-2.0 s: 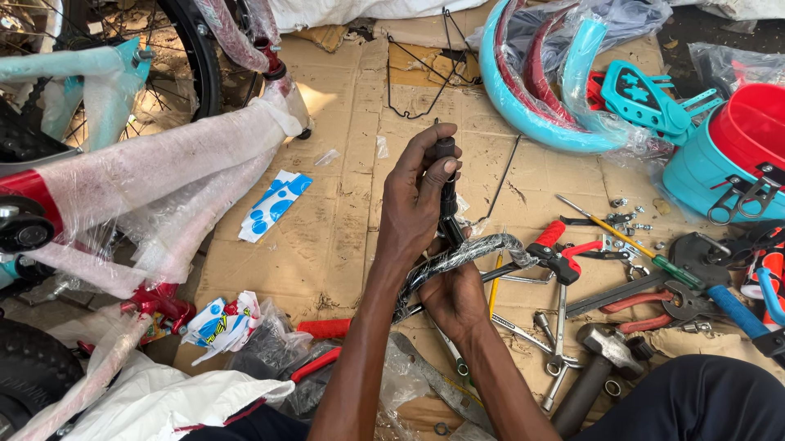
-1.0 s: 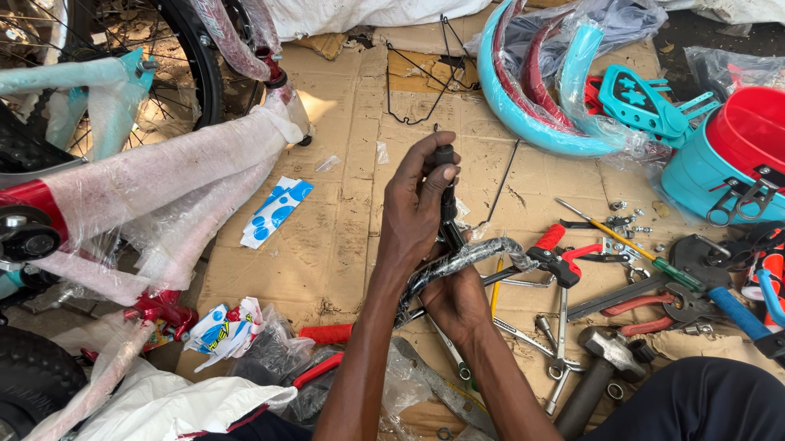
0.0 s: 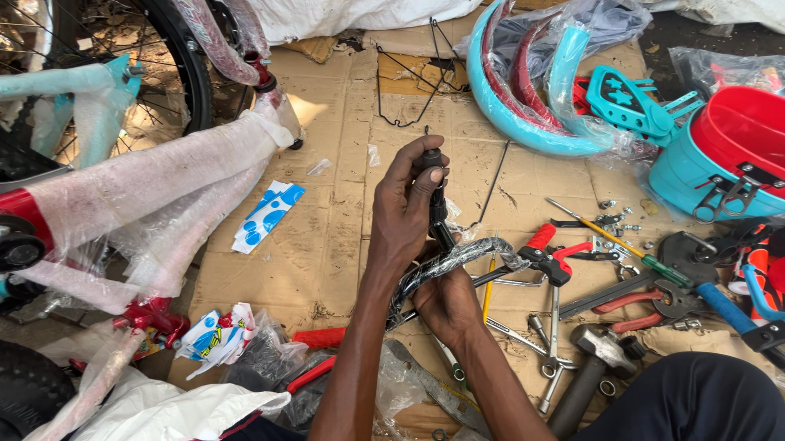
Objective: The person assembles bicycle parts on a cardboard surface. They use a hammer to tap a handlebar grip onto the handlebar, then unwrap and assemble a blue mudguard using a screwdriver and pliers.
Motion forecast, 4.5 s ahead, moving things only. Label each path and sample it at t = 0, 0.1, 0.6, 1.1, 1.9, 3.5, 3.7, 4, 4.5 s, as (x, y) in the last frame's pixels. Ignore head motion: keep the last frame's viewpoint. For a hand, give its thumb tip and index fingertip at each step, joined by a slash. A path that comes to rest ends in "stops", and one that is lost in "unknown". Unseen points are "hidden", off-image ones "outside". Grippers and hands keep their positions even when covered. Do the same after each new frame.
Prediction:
handlebar with red grips: (446, 260) (447, 259) (453, 259) (456, 261) (453, 260) outside outside outside outside
left hand: (441, 170)/(439, 143) (441, 171)/(438, 143) (445, 172)/(444, 144) (447, 174)/(444, 146) (444, 176)/(439, 144) (453, 216)/(452, 200) (447, 222)/(447, 205) (446, 226)/(445, 212) (461, 211)/(455, 217)
right hand: (442, 237)/(422, 240) (459, 244)/(426, 240) (450, 242)/(422, 239) (436, 247)/(420, 245) (439, 253)/(421, 241) outside outside outside unknown

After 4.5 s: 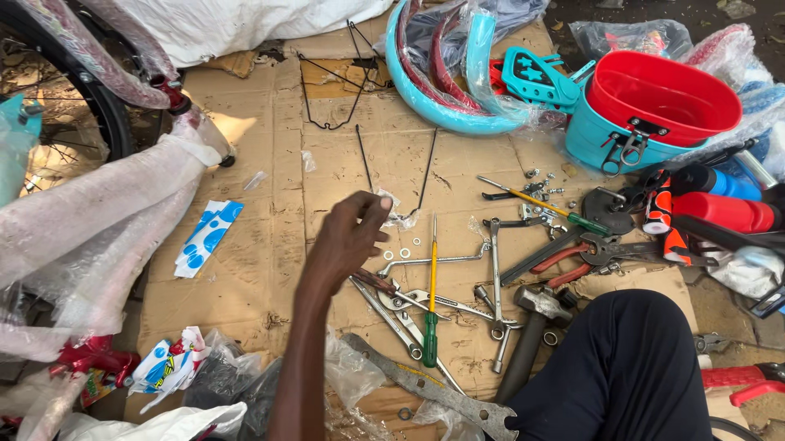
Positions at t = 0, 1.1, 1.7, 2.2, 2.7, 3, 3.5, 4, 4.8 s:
handlebar with blue grips: hidden (384, 234) (392, 251) (392, 253) stops
black stem wedge nut: hidden (325, 168) (353, 171) (348, 167) stops
left hand: (385, 201)/(385, 209) (348, 173)/(337, 170) (369, 175)/(358, 152) (363, 168)/(356, 152) stops

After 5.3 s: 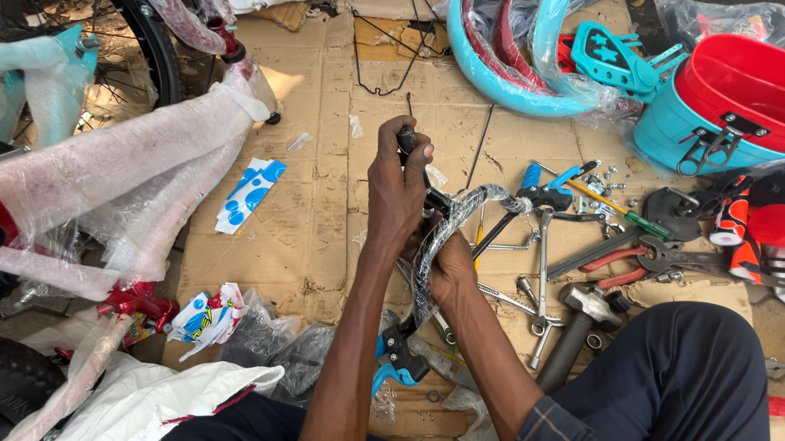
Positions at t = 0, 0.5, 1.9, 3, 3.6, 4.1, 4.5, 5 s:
handlebar with blue grips: (438, 235) (439, 236) (439, 236) (453, 196) (432, 183) (426, 211) stops
black plastic stem collar: (617, 301) (617, 301) (617, 301) (617, 301) (617, 301) (579, 251) (539, 199) (473, 112)
black stem wedge nut: (406, 138) (409, 139) (410, 141) (404, 135) (376, 129) hidden hidden hidden
left hand: (428, 141)/(412, 124) (430, 140)/(414, 125) (432, 142)/(416, 125) (416, 142)/(418, 114) (417, 130)/(391, 118) (437, 160)/(413, 161) (436, 159)/(408, 162) (439, 161)/(411, 169)
right hand: (439, 210)/(428, 211) (440, 225)/(436, 214) (439, 213)/(428, 216) (464, 187)/(447, 179) (442, 179)/(433, 167) (552, 282)/(551, 282) (613, 291)/(601, 272) (469, 133)/(455, 102)

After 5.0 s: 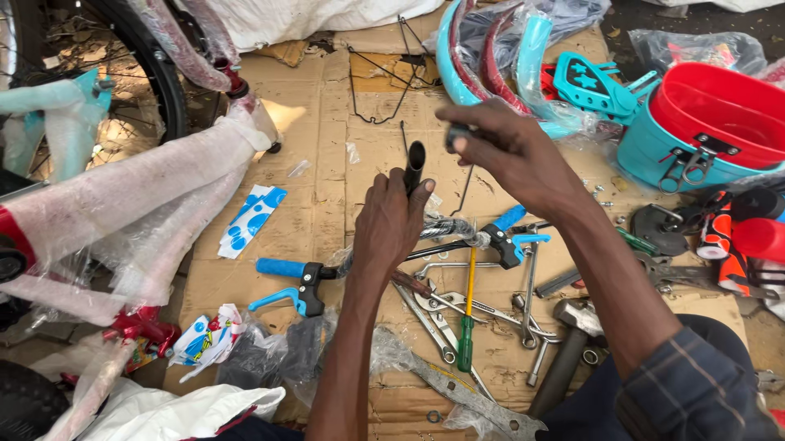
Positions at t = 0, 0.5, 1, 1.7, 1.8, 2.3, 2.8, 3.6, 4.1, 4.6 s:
handlebar with blue grips: (417, 233) (411, 233) (403, 241) (404, 245) (407, 246) (398, 247) (399, 243) (395, 234) stops
flat steel spanner: (459, 392) (459, 392) (459, 392) (426, 375) (430, 380) (586, 141) (464, 163) (467, 148) (512, 152) (472, 194)
black plastic stem collar: (459, 138) (415, 139) (417, 146) (420, 157) (421, 157) (411, 156) (412, 160) (413, 155) (406, 166) (402, 172)
left hand: (432, 183)/(406, 191) (431, 181)/(407, 190) (441, 169)/(396, 130) (438, 165)/(420, 146) (439, 167)/(421, 147) (433, 162)/(415, 143) (435, 167)/(413, 146) (433, 197)/(405, 139) (430, 199)/(404, 157) (432, 201)/(399, 158)
right hand: (457, 157)/(444, 129) (418, 153)/(408, 129) (414, 161)/(412, 131) (441, 408)/(435, 368) (450, 403)/(442, 375) (579, 168)/(582, 176) (495, 160)/(501, 166) (485, 168)/(500, 170) (499, 166)/(507, 175) (464, 195)/(490, 199)

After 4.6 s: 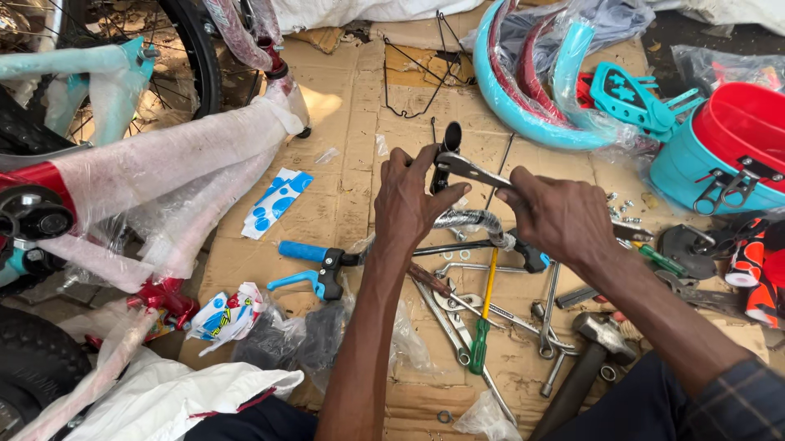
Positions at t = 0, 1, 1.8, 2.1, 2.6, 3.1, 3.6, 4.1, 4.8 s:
handlebar with blue grips: (423, 228) (419, 223) (426, 220) (435, 216) (425, 164) (416, 138) (431, 159) (458, 191) (479, 230)
flat steel spanner: (521, 190) (515, 167) (499, 247) (481, 348) (492, 347) stops
black plastic stem collar: (444, 163) (439, 168) (438, 157) (443, 157) (377, 113) (371, 98) hidden hidden (465, 179)
long silver stem bolt: hidden hidden hidden hidden (432, 207) (469, 180) (479, 188) (489, 198) (435, 129)
left hand: (468, 196)/(437, 150) (475, 223)/(429, 143) (473, 213)/(423, 151) (470, 177)/(430, 153) (393, 110)/(394, 124) (377, 99)/(391, 124) (412, 133)/(427, 167) (459, 175)/(464, 196) (479, 176)/(476, 201)
right hand: (502, 192)/(527, 198) (504, 178)/(526, 180) (496, 261)/(518, 273) (478, 335)/(487, 334) (452, 243)/(462, 231) (507, 222)/(492, 212) (524, 221)/(507, 216) (504, 213)/(501, 175) (488, 218)/(482, 207)

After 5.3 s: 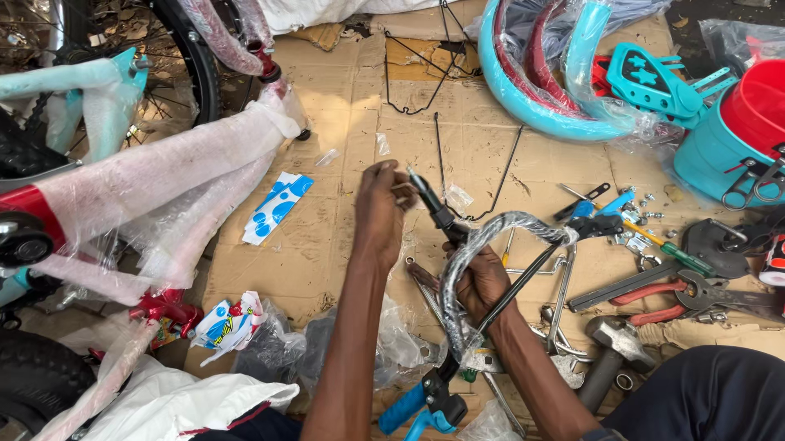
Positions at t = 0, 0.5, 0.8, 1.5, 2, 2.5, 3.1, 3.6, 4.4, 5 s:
black plastic stem collar: (442, 217) (428, 224) (430, 221) (439, 218) (439, 218) (440, 216) (426, 223) stops
black stem wedge nut: (400, 191) (393, 181) (396, 179) (407, 165) (404, 172) (411, 169) (400, 191) (399, 191) (400, 191) (394, 181)
left hand: (389, 165)/(402, 165) (383, 170)/(394, 165) (387, 176)/(392, 169) (408, 170)/(408, 152) (400, 171)/(402, 158) (402, 170)/(408, 156) (394, 171)/(397, 171) (393, 172)/(397, 172) (387, 168)/(397, 173) (346, 173)/(400, 166)
right hand: (462, 249)/(458, 235) (450, 254)/(447, 244) (451, 251)/(447, 243) (454, 256)/(451, 259) (453, 255)/(450, 253) (456, 252)/(451, 252) (446, 257)/(438, 272) (462, 250)/(446, 270) (466, 249)/(450, 277) (458, 249)/(441, 269)

